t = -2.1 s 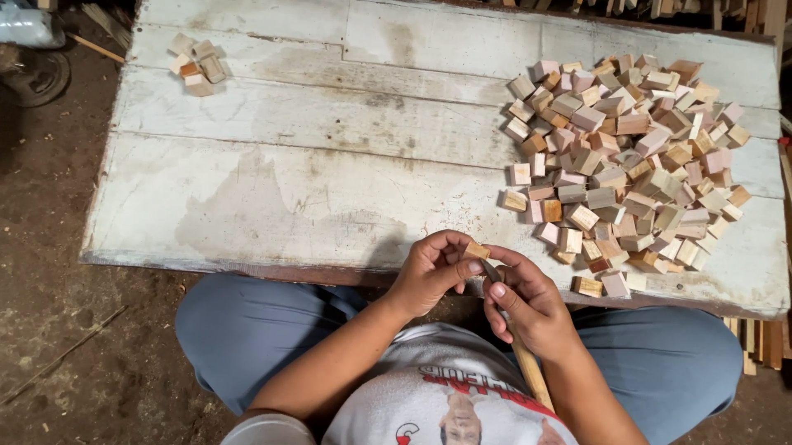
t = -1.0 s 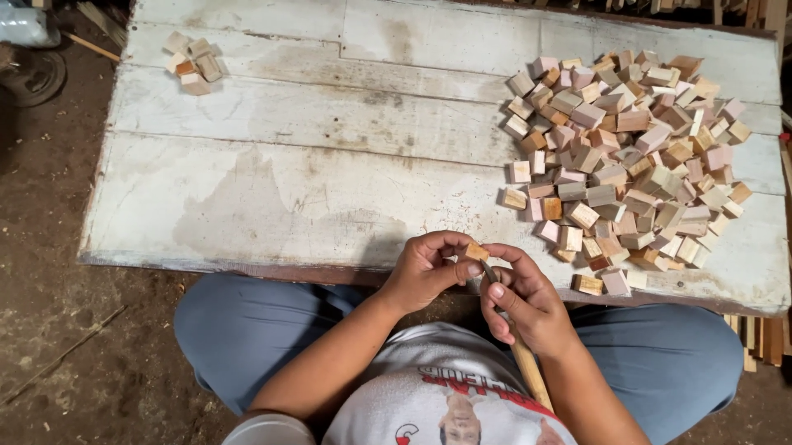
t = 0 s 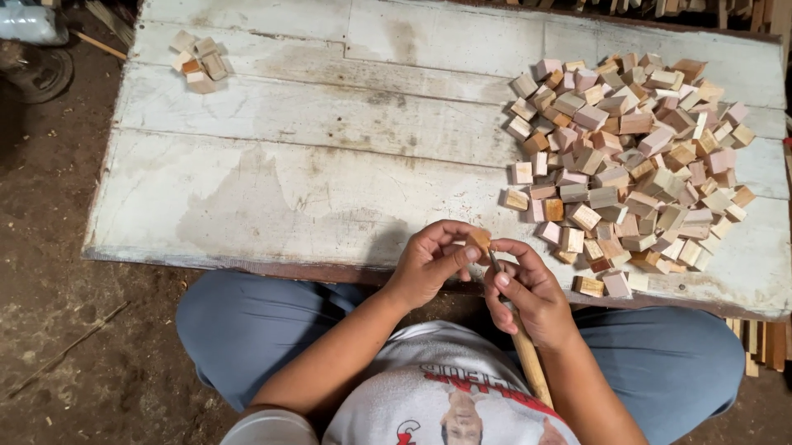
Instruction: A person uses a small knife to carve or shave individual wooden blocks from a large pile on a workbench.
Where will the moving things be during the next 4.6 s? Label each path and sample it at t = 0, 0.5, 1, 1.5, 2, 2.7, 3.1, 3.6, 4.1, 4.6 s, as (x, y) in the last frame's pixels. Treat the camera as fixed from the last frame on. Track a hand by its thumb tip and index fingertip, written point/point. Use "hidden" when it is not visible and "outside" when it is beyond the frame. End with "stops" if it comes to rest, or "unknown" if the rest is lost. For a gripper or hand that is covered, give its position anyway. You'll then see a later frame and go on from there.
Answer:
small orange-brown wooden block: (478, 240) (476, 253) (477, 258) (475, 265) (475, 263) (472, 246) (474, 248) (471, 249) (468, 257) (474, 244)
left hand: (476, 251)/(477, 229) (479, 277)/(471, 246) (477, 281)/(471, 252) (478, 284)/(474, 253) (476, 279)/(473, 250) (467, 248)/(479, 234) (472, 259)/(473, 238) (472, 264)/(469, 241) (468, 267)/(469, 246) (476, 263)/(476, 234)
right hand: (500, 275)/(492, 247) (492, 289)/(484, 242) (492, 290)/(482, 249) (500, 284)/(486, 252) (496, 279)/(484, 251) (502, 272)/(495, 230) (492, 278)/(482, 241) (491, 281)/(480, 243) (503, 265)/(491, 238) (498, 275)/(490, 232)

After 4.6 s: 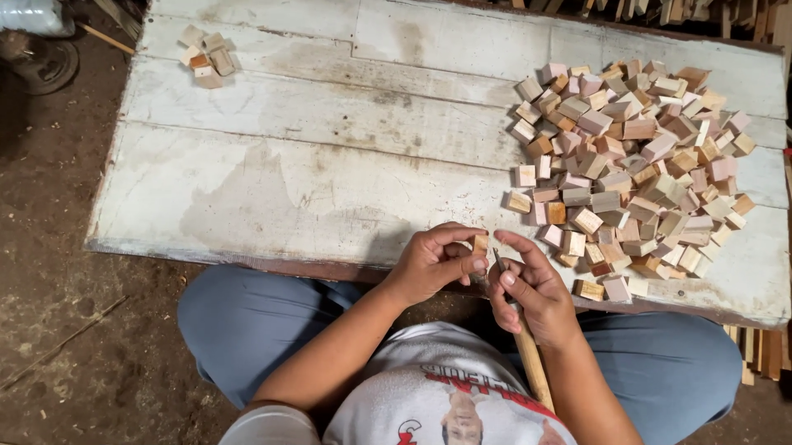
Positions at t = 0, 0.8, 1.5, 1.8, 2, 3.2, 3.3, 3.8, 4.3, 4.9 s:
knife with long wooden handle: (525, 341) (522, 347) (529, 341) (524, 343) (532, 340) (339, 180) (316, 168) (342, 177) (564, 292) (575, 324)
small orange-brown wooden block: (480, 246) (480, 251) (482, 253) (481, 250) (482, 250) (250, 111) (227, 100) (225, 84) stops
small tan wooden block: (540, 147) (540, 147) (540, 147) (540, 147) (540, 147) (540, 147) (540, 147) (532, 145) (524, 142) (520, 178)
left hand: (481, 265)/(482, 237) (477, 274)/(478, 249) (480, 272)/(481, 245) (477, 267)/(479, 242) (475, 264)/(481, 241) (247, 117)/(246, 114) (228, 111)/(225, 112) (220, 105)/(204, 97) (515, 158)/(528, 134) (524, 193)/(519, 182)
right hand: (504, 277)/(496, 235) (501, 279)/(490, 245) (509, 271)/(498, 243) (501, 275)/(491, 243) (511, 265)/(500, 237) (264, 112)/(277, 90) (247, 107)/(262, 84) (263, 118)/(273, 86) (553, 208)/(552, 181) (568, 243)/(559, 213)

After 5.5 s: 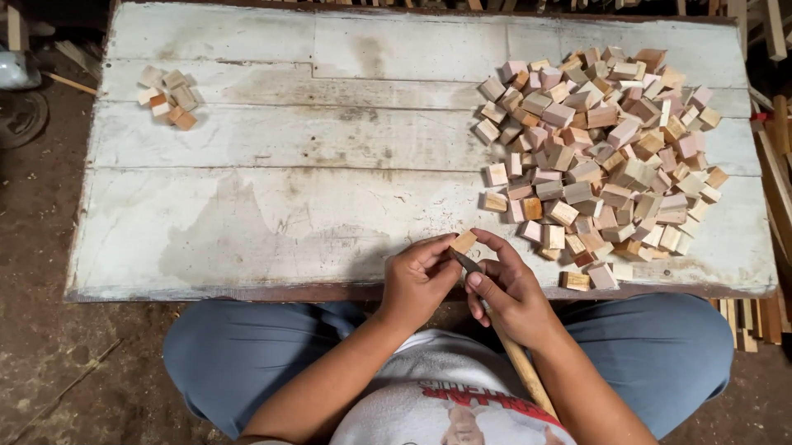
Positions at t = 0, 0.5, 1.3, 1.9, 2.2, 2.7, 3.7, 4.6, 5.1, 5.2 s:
knife with long wooden handle: (510, 344) (515, 338) (508, 342) (512, 340) (526, 335) (511, 346) (526, 342) (507, 340) (521, 338) (519, 335)
left hand: (459, 266)/(455, 237) (461, 265)/(452, 243) (454, 261)/(447, 242) (460, 264)/(449, 249) (460, 265)/(458, 245) (459, 260)/(457, 230) (467, 269)/(451, 253) (460, 265)/(445, 256) (461, 260)/(454, 239) (460, 259)/(454, 238)
right hand: (474, 275)/(471, 231) (483, 273)/(473, 238) (479, 278)/(471, 240) (484, 273)/(472, 243) (503, 265)/(489, 234) (478, 283)/(467, 246) (495, 273)/(482, 234) (478, 277)/(467, 245) (494, 272)/(481, 236) (492, 275)/(479, 235)

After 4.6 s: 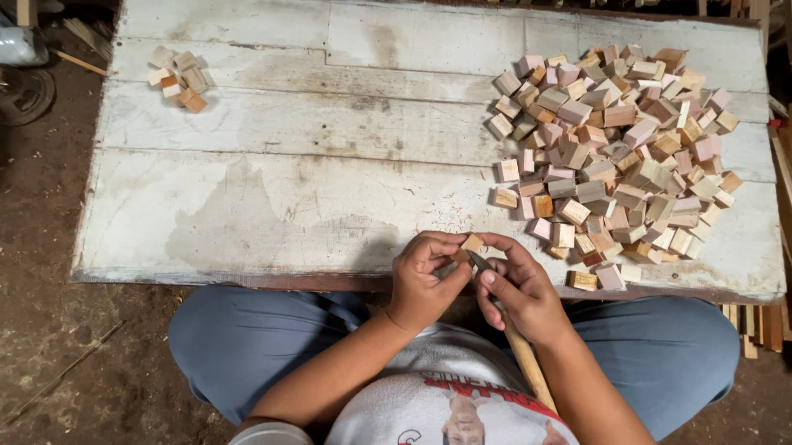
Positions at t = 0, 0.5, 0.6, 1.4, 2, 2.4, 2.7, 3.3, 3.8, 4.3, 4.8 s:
knife with long wooden handle: (516, 339) (530, 336) (528, 334) (525, 336) (522, 348) (533, 338) (521, 340) (520, 341) (530, 337) (528, 335) (521, 343)
small tan wooden block: (470, 245) (472, 252) (470, 248) (469, 251) (470, 251) (475, 265) (471, 243) (472, 243) (475, 255) (474, 252) (466, 245)
left hand: (471, 261)/(456, 252) (472, 256)/(465, 236) (471, 255)/(465, 234) (471, 259)/(464, 240) (470, 264)/(465, 238) (473, 275)/(470, 248) (473, 266)/(467, 232) (471, 263)/(468, 235) (473, 268)/(472, 241) (471, 263)/(474, 239) (474, 260)/(471, 229)
right hand: (488, 274)/(478, 241) (505, 270)/(493, 233) (503, 273)/(491, 232) (499, 275)/(487, 245) (492, 280)/(479, 250) (505, 261)/(493, 236) (495, 272)/(484, 243) (489, 276)/(479, 235) (502, 271)/(490, 242) (502, 263)/(490, 237) (491, 273)/(480, 238)

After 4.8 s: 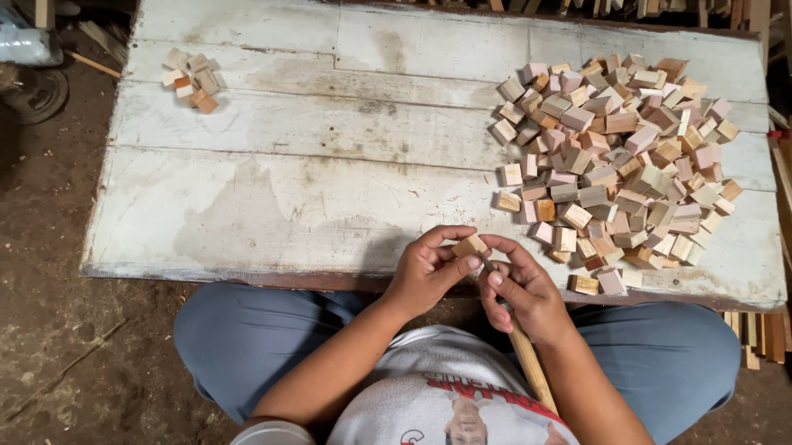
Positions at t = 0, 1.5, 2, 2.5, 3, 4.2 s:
knife with long wooden handle: (522, 345) (522, 341) (529, 341) (532, 331) (536, 330) (518, 340)
small tan wooden block: (469, 246) (476, 243) (472, 249) (479, 244) (483, 254) (474, 247)
right hand: (493, 274)/(483, 239) (492, 274)/(482, 237) (512, 261)/(499, 238) (510, 258)/(497, 233) (510, 260)/(504, 229) (489, 274)/(483, 238)

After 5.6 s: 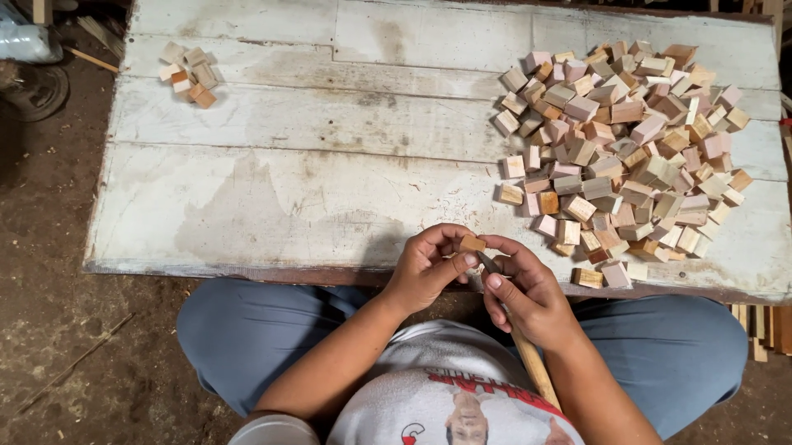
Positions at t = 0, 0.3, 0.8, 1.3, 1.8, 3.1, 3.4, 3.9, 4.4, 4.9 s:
knife with long wooden handle: (523, 344) (526, 342) (525, 337) (526, 336) (522, 343) (523, 336) (519, 337) (524, 335) (521, 333) (510, 330)
left hand: (473, 257)/(471, 237) (476, 261)/(475, 240) (477, 261)/(476, 239) (475, 257)/(472, 229) (473, 262)/(472, 236) (472, 255)/(472, 235) (469, 257)/(469, 238) (466, 256)/(469, 237) (468, 256)/(471, 226) (461, 270)/(464, 244)
right hand: (494, 276)/(483, 240) (498, 268)/(485, 241) (499, 268)/(489, 242) (497, 270)/(489, 233) (491, 276)/(481, 236) (492, 268)/(483, 231) (492, 271)/(482, 239) (495, 259)/(483, 235) (492, 265)/(482, 230) (488, 264)/(477, 235)

